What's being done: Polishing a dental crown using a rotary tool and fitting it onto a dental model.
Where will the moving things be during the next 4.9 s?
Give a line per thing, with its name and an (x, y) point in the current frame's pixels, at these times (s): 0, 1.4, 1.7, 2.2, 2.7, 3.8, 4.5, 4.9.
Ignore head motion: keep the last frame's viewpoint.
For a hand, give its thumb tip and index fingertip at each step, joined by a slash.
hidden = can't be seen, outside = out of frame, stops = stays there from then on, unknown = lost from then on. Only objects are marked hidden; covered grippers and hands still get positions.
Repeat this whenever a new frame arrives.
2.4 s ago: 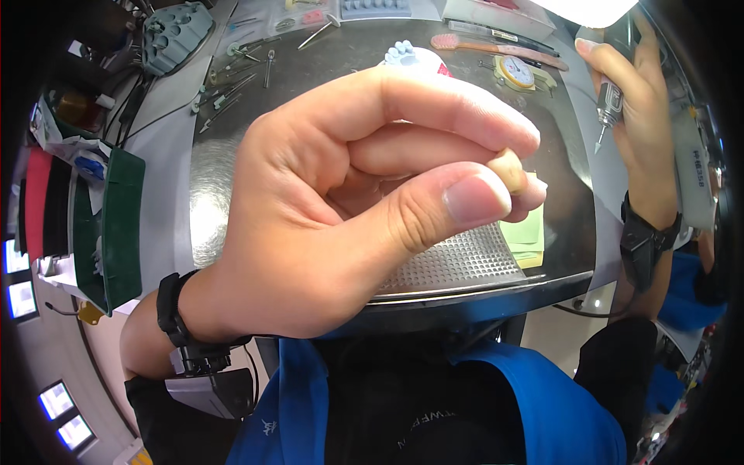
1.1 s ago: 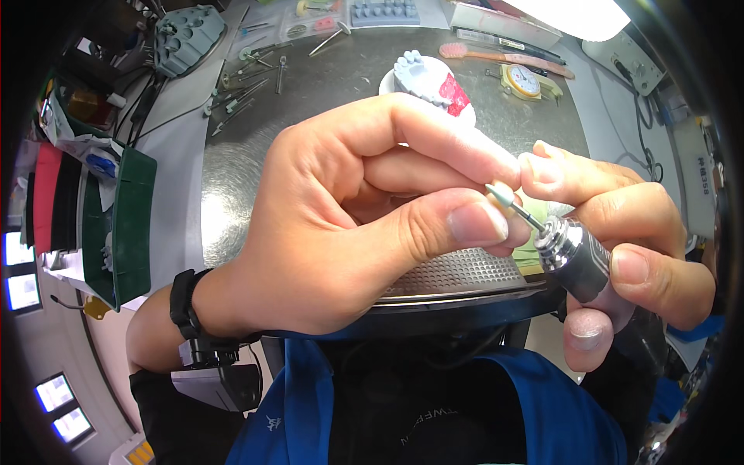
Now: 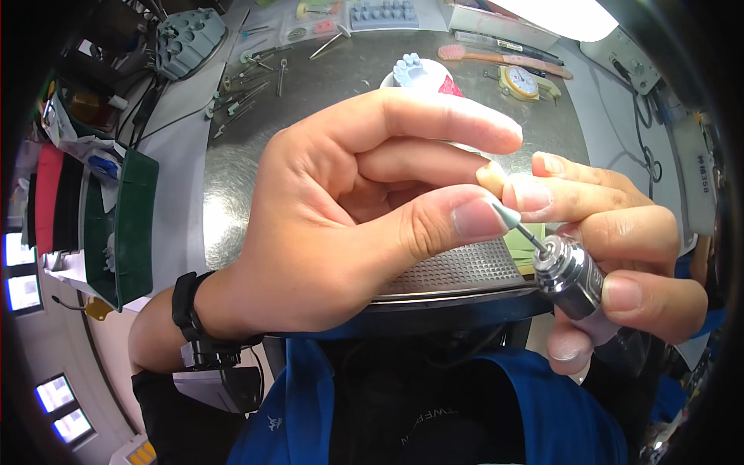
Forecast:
rotary handpiece with green bur: (572, 279) (573, 254) (574, 252) (567, 255) (580, 247) (584, 245) (572, 249) (615, 232)
left hand: (487, 213)/(489, 126) (496, 195)/(477, 159) (488, 196)/(475, 153) (474, 174)/(470, 152) (488, 199)/(482, 157) (494, 202)/(483, 162) (476, 182)/(479, 159) (476, 175)/(495, 152)
right hand: (539, 370)/(607, 286) (583, 326)/(644, 257) (579, 337)/(630, 250) (569, 323)/(643, 262) (587, 325)/(648, 250) (568, 307)/(614, 222) (583, 318)/(652, 246) (631, 243)/(592, 186)

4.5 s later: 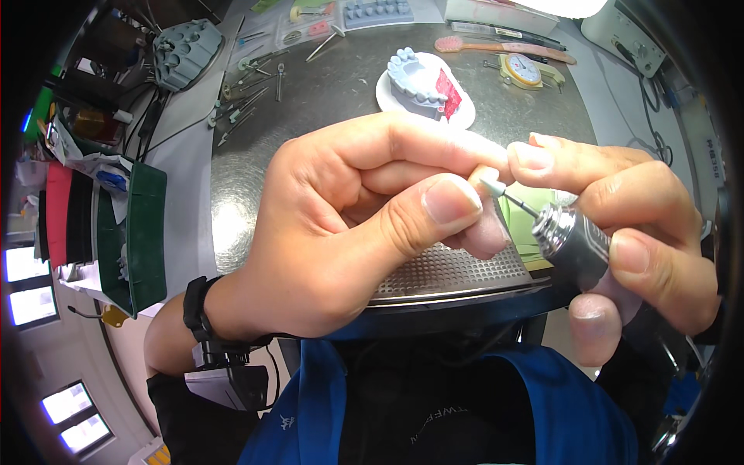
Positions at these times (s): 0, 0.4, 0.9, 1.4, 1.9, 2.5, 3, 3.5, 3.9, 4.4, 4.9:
ivory dental crown: (482, 180) (490, 174) (488, 173) (486, 189) (482, 187) (486, 189) (486, 188) (489, 197) stops
rotary handpiece with green bur: (575, 246) (625, 225) (606, 245) (585, 254) (581, 248) (591, 248) (575, 269) (587, 251) (587, 243) (577, 257) (579, 238)
left hand: (472, 179)/(479, 153) (472, 170)/(495, 145) (475, 189)/(492, 143) (485, 185)/(484, 154) (483, 196)/(478, 166) (485, 195)/(482, 162) (486, 184)/(479, 171) (478, 194)/(468, 177) (480, 202)/(470, 178) (467, 199)/(465, 180) (465, 201)/(459, 179)
right hand: (589, 320)/(662, 242) (641, 237)/(599, 176) (593, 328)/(653, 252) (592, 338)/(655, 261) (590, 325)/(644, 252) (596, 327)/(644, 236) (580, 351)/(637, 277) (586, 338)/(651, 256) (588, 341)/(648, 239) (580, 321)/(644, 249) (582, 310)/(638, 231)

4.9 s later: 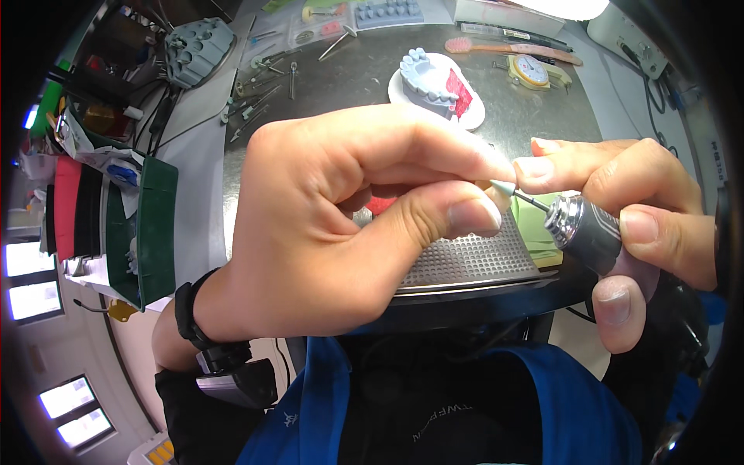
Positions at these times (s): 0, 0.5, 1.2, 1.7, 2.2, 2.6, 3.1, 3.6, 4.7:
ivory dental crown: (496, 195) (493, 195) (499, 179) (494, 182) (499, 192) (493, 190) (493, 175) (501, 161) hidden
rotary handpiece with green bur: (586, 234) (582, 253) (639, 230) (609, 228) (623, 249) (608, 235) (598, 244) (607, 237) hidden
left hand: (478, 198)/(472, 177) (487, 196)/(477, 175) (502, 196)/(503, 153) (468, 214)/(477, 148) (461, 229)/(468, 160) (476, 230)/(483, 153) (478, 222)/(484, 136) (484, 221)/(486, 111) (406, 79)/(398, 64)
right hand: (588, 305)/(640, 223) (577, 306)/(644, 245) (617, 307)/(689, 200) (595, 337)/(673, 208) (603, 360)/(676, 241) (595, 351)/(658, 224) (586, 346)/(646, 242) (610, 344)/(676, 236) outside

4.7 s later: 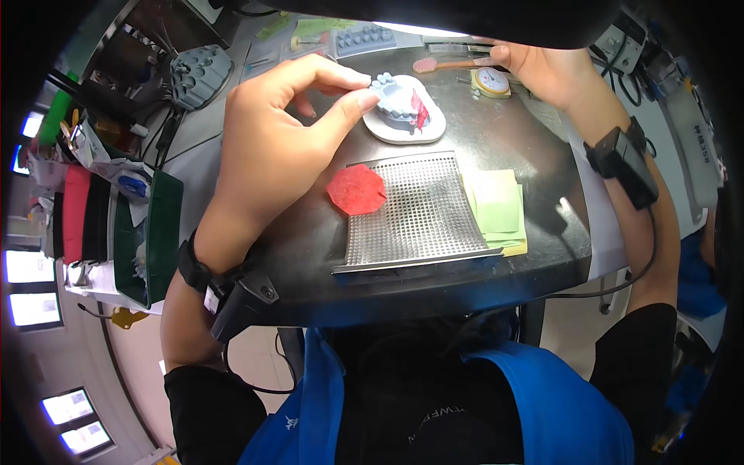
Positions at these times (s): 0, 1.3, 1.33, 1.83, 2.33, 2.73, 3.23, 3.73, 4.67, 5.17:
ivory dental crown: hidden hidden hidden hidden (153, 261) (163, 247) hidden hidden (158, 245) (138, 236)
green plastic bin: (148, 238) (181, 237) (186, 237) (164, 238) stops
grey-blue dental cast on white base: hidden (146, 268) (146, 268) (164, 270) (175, 263) (161, 270) stops
red articulating paper: (420, 110) (466, 92) (471, 91) hidden hidden hidden hidden hidden hidden hidden
left hand: (369, 102)/(363, 90) (127, 283)/(126, 266) (129, 284)/(128, 266) (158, 298)/(142, 278) (157, 295)/(147, 285) (153, 281)/(147, 268) (169, 250)/(163, 247) (158, 251)/(161, 247) (153, 258)/(153, 252) (129, 249)/(143, 223)
right hand: outside/(482, 2) (492, 93)/(492, 90) (494, 92)/(495, 89) (511, 88)/(510, 88) (514, 91)/(514, 94) (516, 89)/(514, 89) (518, 91)/(516, 94) (514, 89)/(514, 93) (515, 90)/(516, 93) (514, 97)/(515, 97)

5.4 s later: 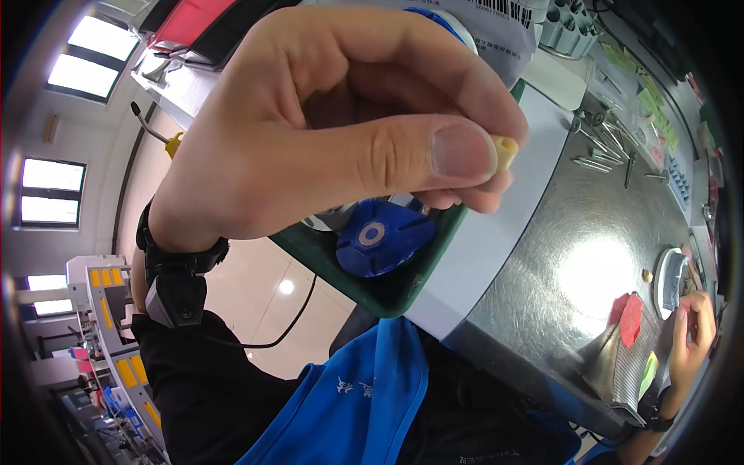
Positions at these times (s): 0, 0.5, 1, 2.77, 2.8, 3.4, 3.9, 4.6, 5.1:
ivory dental crown: (503, 152) (493, 159) (481, 166) (660, 383) (661, 384) hidden hidden (675, 382) (674, 388)
left hand: (460, 153)/(469, 132) (417, 105)/(434, 99) (294, 193)/(406, 168) (640, 413)/(644, 388) (658, 391)/(658, 364) (702, 323)/(696, 313) (682, 381)/(687, 368) (673, 386)/(681, 366) (671, 396)/(678, 374)
right hand: (685, 312)/(684, 310) (684, 308)/(683, 310) (684, 310)/(683, 312) (684, 306)/(686, 295) (682, 304)/(684, 292) unknown

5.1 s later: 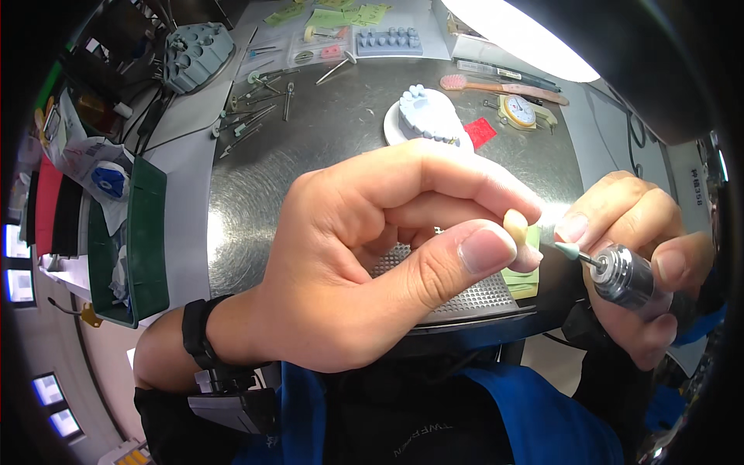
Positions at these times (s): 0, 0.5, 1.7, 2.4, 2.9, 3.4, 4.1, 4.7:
ivory dental crown: (515, 227) (513, 216) (348, 132) stops
grey-blue dental cast on white base: (121, 277) (121, 277) hidden (128, 270) (99, 271) (111, 227) stops
left hand: (495, 249)/(507, 203) (509, 219)/(500, 183) (165, 200)/(155, 194) (127, 295)/(119, 281) (89, 275)/(87, 270) (106, 239)/(102, 228) (116, 276)/(114, 279) (119, 276)/(115, 275)
right hand: (643, 373)/(668, 260) (630, 386)/(667, 268) (558, 53)/(536, 55) (590, 78)/(567, 58) (599, 92)/(576, 77) unknown

